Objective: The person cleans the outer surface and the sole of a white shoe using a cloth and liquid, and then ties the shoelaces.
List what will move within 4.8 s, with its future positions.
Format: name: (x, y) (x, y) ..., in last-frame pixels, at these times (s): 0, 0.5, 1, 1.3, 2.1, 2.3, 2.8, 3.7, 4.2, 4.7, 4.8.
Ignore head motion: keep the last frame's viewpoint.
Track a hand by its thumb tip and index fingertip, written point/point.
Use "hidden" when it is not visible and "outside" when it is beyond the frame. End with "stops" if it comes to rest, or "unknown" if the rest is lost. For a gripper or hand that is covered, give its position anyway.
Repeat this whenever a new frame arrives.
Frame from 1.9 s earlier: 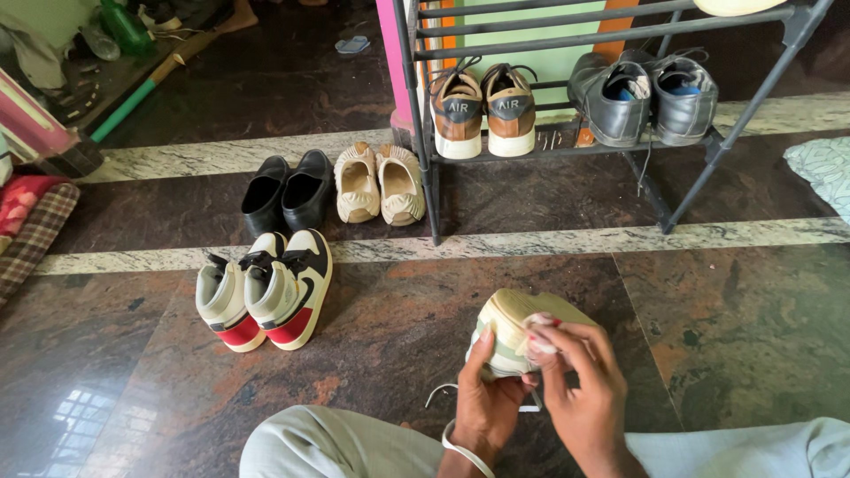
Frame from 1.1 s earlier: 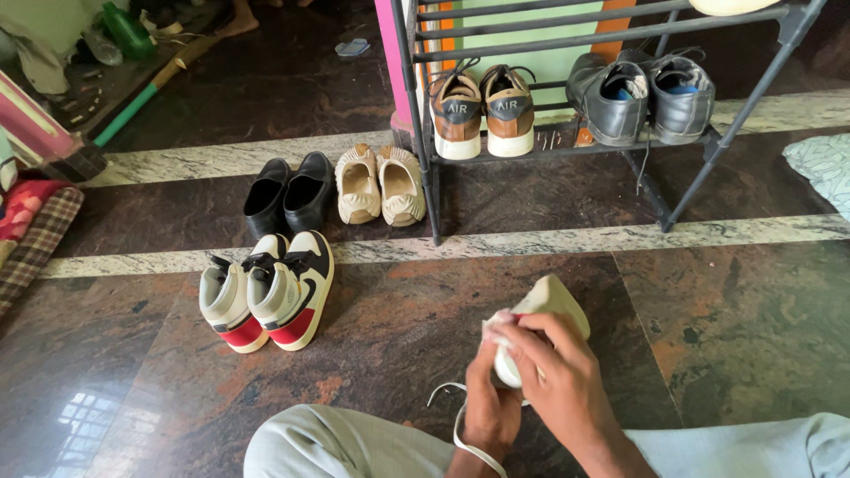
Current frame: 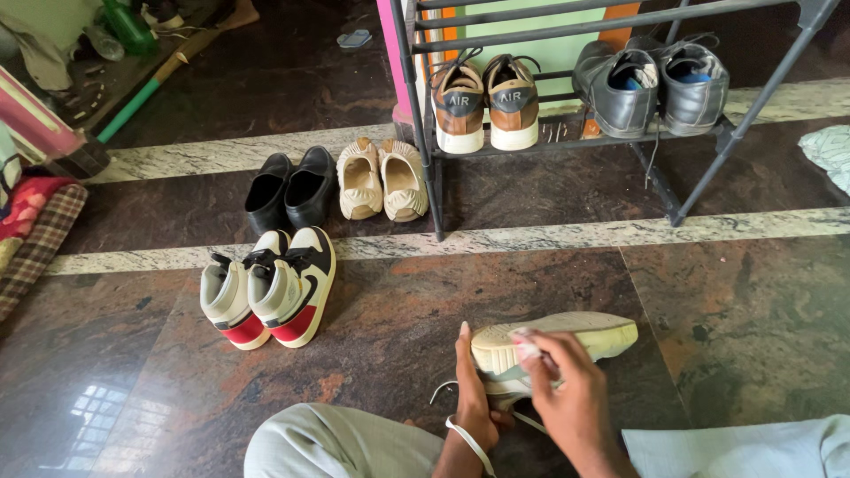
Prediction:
white and green sneaker: (547, 347) (546, 353) (544, 350) (544, 352) (554, 341) (574, 348) (572, 357) (576, 348) stops
small white and pink cloth: (526, 345) (539, 346) (532, 353) (554, 343) (549, 345) (526, 367) (589, 338) (574, 348) (539, 378) (576, 360) (569, 367)
left hand: (460, 330)/(509, 355) (458, 330)/(508, 347) (456, 330)/(506, 356) (456, 327)/(511, 352) (482, 330)/(507, 330) (515, 339)/(521, 334) (563, 390)/(526, 333) (552, 418)/(528, 319) (540, 411)/(525, 317) (534, 413)/(520, 312) (535, 415)/(516, 315)
right hand: (528, 356)/(525, 335) (546, 356)/(540, 336) (536, 361)/(534, 341) (555, 352)/(553, 333) (558, 357)/(558, 339) (528, 374)/(528, 356) (593, 345)/(597, 326) (571, 358)/(576, 339) (543, 384)/(528, 365) (576, 364)/(573, 354) (561, 366)/(556, 355)

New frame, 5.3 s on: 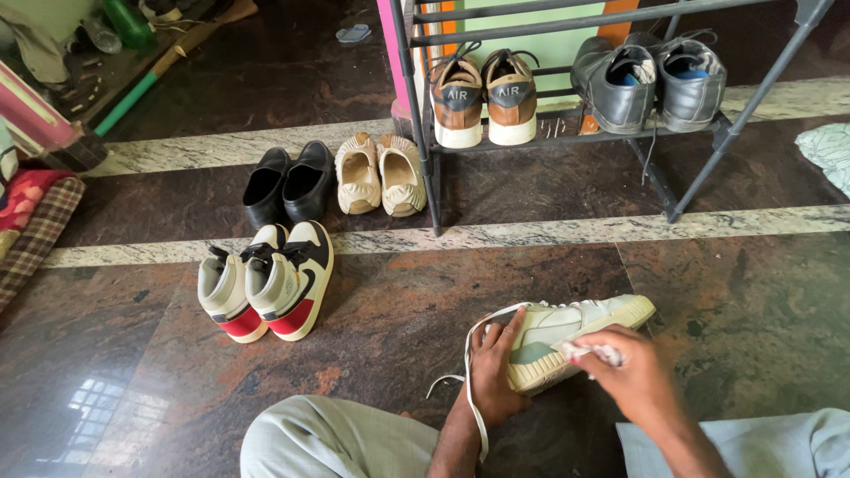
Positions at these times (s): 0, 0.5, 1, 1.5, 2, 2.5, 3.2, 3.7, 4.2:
small white and pink cloth: (588, 352) (563, 369) (600, 349) (622, 332) (555, 349) (613, 323) (550, 352) (578, 337) (593, 330)
left hand: (525, 405)/(518, 308) (527, 400)/(517, 309) (521, 390)/(521, 306) (535, 394)/(518, 307) (543, 373)/(508, 321) (528, 368)/(520, 317) (528, 362)/(509, 315) (524, 364)/(510, 313) (535, 371)/(517, 316)
right hand: (573, 355)/(575, 340) (549, 373)/(550, 365) (587, 352)/(588, 334) (615, 333)/(614, 317) (550, 360)/(548, 346) (618, 330)/(614, 300) (562, 367)/(559, 338) (585, 349)/(584, 326) (600, 339)/(603, 317)

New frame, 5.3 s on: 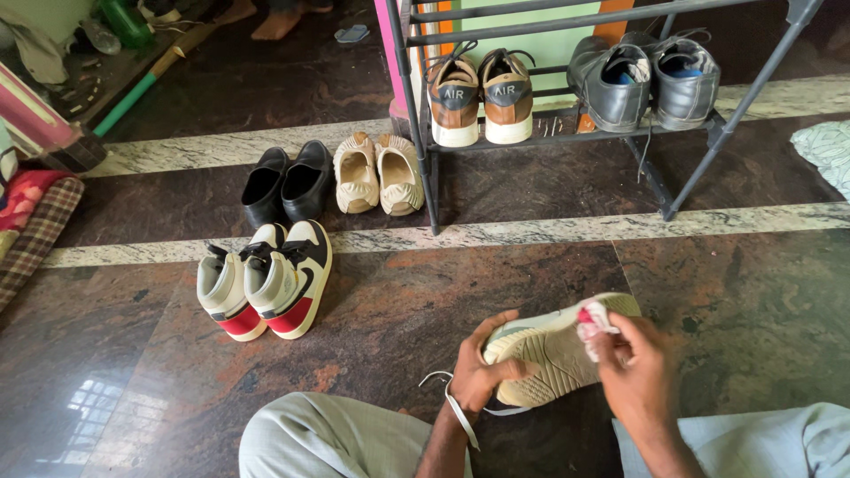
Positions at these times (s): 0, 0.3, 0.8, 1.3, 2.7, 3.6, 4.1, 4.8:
white and green sneaker: (559, 349) (545, 323) (541, 317) (544, 299) (560, 315) (573, 323) (600, 342) (587, 370)
small white and pink cloth: (594, 324) (533, 336) (584, 325) (507, 356) (593, 320) (685, 274) (680, 272) (622, 324)
left hand: (527, 370)/(516, 314) (507, 350)/(491, 302) (502, 342)/(490, 305) (477, 321)/(509, 319) (482, 320)/(525, 312) (487, 325)/(532, 321) (496, 334)/(539, 333) (557, 393)/(539, 303)
right hand: (597, 337)/(600, 318) (538, 354)/(543, 331) (585, 333)/(588, 315) (518, 377)/(521, 352) (612, 336)/(616, 327) (685, 288)/(695, 282) (695, 309)/(691, 283) (631, 334)/(627, 334)

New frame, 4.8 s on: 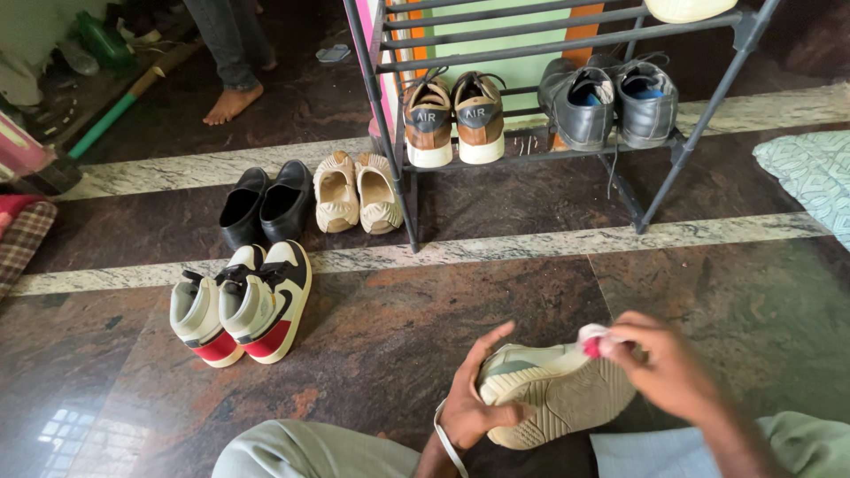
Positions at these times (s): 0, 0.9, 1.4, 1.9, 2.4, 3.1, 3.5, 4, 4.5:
white and green sneaker: (558, 390) (548, 363) (547, 357) (541, 357) (538, 344) (547, 365) (549, 375) (555, 380) (539, 347)
small white and pink cloth: (595, 341) (553, 342) (527, 364) (576, 341) (506, 377) (552, 348) (590, 329) (645, 326) (512, 369)
left hand: (528, 415)/(511, 324) (513, 399)/(475, 303) (510, 394)/(468, 299) (507, 390)/(479, 312) (497, 368)/(475, 314) (504, 396)/(490, 320) (507, 402)/(498, 324) (504, 406)/(497, 324) (491, 362)/(478, 322)
right hand: (603, 351)/(601, 351) (566, 354)/(567, 333) (533, 374)/(537, 356) (576, 354)/(592, 326) (519, 391)/(522, 376) (561, 364)/(569, 345) (600, 348)/(605, 331) (648, 340)/(655, 326) (527, 388)/(528, 367)

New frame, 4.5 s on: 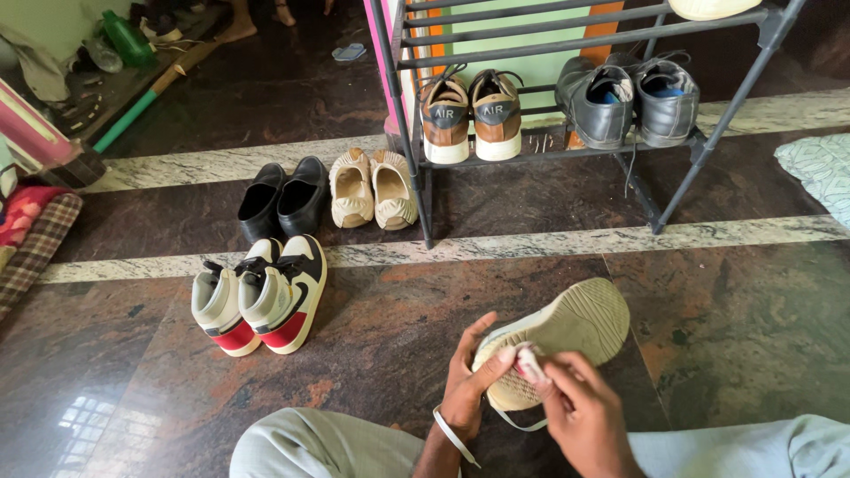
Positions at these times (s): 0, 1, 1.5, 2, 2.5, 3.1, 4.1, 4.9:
white and green sneaker: (554, 341) (539, 345) (542, 340) (539, 345) (549, 356) (543, 344) (558, 363) (550, 359)
small white and pink cloth: (526, 362) (554, 352) (492, 390) (531, 358) (645, 321) (527, 364) (673, 321) (652, 325)
left hand: (507, 354)/(492, 316) (473, 336)/(517, 339) (480, 341)/(521, 347) (470, 339)/(516, 342) (477, 339)/(523, 344) (473, 339)/(521, 346) (484, 344)/(527, 354) (478, 342)/(523, 346)
right hand: (541, 381)/(543, 360) (568, 367)/(572, 353) (510, 409)/(504, 385) (549, 380)/(547, 355) (643, 335)/(650, 322) (539, 380)/(540, 362) (665, 330)/(674, 319) (647, 339)/(650, 326)

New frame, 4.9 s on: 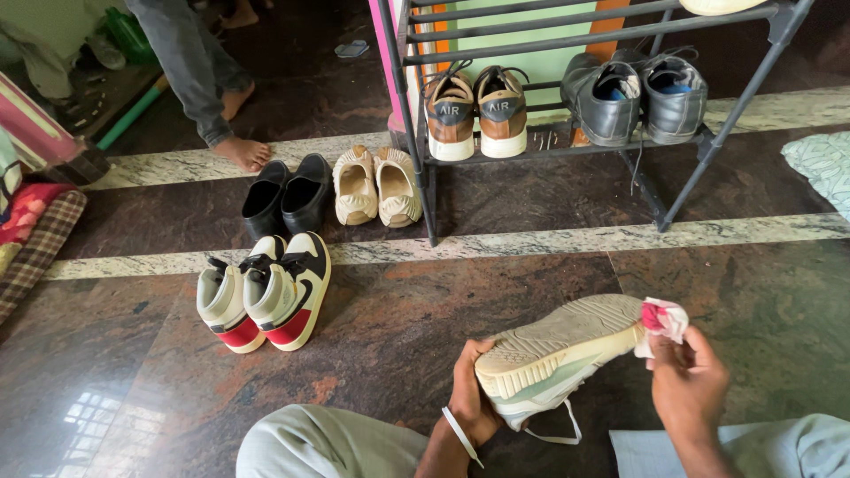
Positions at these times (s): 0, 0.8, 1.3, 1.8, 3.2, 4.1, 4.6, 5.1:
white and green sneaker: (558, 356) (569, 363) (567, 360) (552, 350) (587, 387) (557, 389) (565, 385) (563, 380)
small white and pink cloth: (660, 323) (682, 323) (680, 321) (631, 329) (661, 326) (590, 355) (607, 329) (569, 350)
left hand: (485, 339)/(530, 343) (488, 341)/(533, 348) (488, 344)/(529, 347) (485, 341)/(521, 342) (498, 374)/(531, 349) (539, 417)/(527, 311) (539, 424)/(535, 318) (543, 425)/(520, 309)
right hand: (656, 337)/(659, 324) (684, 339)/(680, 322) (676, 337)/(670, 325) (630, 341)/(624, 325) (688, 351)/(674, 340) (596, 358)/(591, 355) (622, 342)/(622, 326) (580, 362)/(578, 348)

